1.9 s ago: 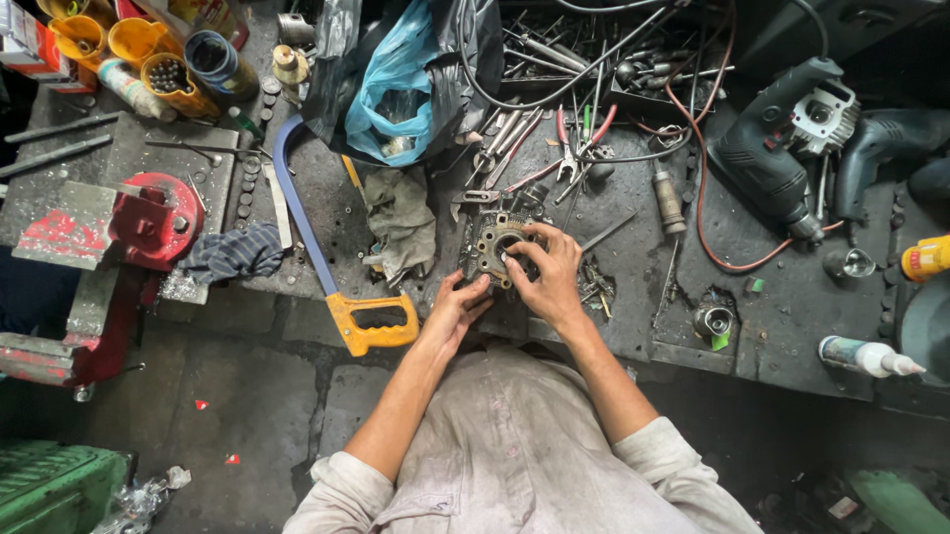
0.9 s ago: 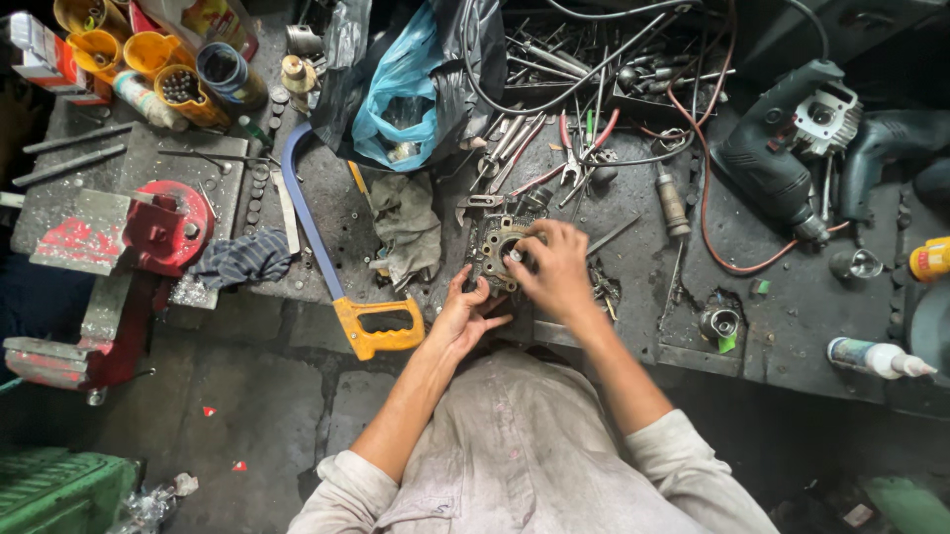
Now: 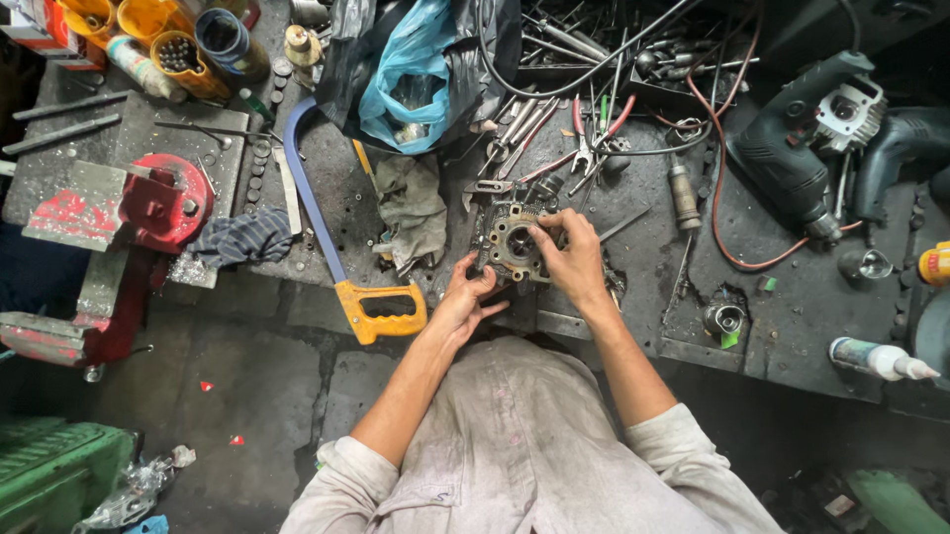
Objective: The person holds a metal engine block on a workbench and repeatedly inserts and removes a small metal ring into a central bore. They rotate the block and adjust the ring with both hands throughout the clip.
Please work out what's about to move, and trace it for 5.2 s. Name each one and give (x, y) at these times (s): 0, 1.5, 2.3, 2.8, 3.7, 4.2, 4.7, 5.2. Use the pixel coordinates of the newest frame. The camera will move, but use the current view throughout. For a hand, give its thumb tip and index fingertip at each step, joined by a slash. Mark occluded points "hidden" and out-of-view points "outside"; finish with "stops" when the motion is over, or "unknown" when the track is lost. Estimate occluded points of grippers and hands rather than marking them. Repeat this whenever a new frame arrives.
small metal ring: (528, 233) (517, 246) stops
right hand: (531, 229)/(544, 223) (521, 257)/(525, 241) stops

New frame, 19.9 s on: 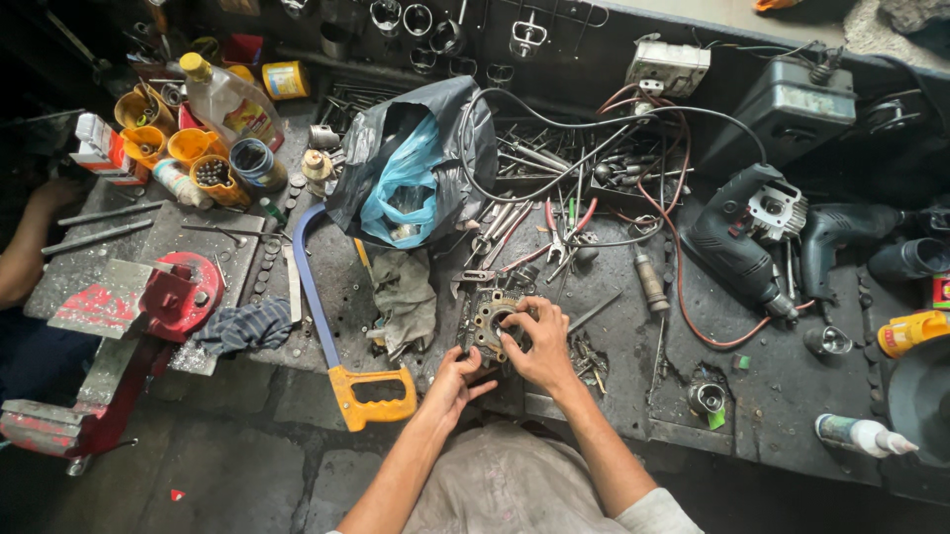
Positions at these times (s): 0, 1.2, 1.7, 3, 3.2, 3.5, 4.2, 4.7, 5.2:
right hand: (504, 341)/(507, 325) (504, 338)/(507, 325) (504, 340)/(506, 323) (506, 339)/(509, 324) (505, 338)/(508, 324) (506, 340)/(507, 322) (601, 256)/(602, 239) (514, 319)/(523, 311) (512, 341)/(512, 320)

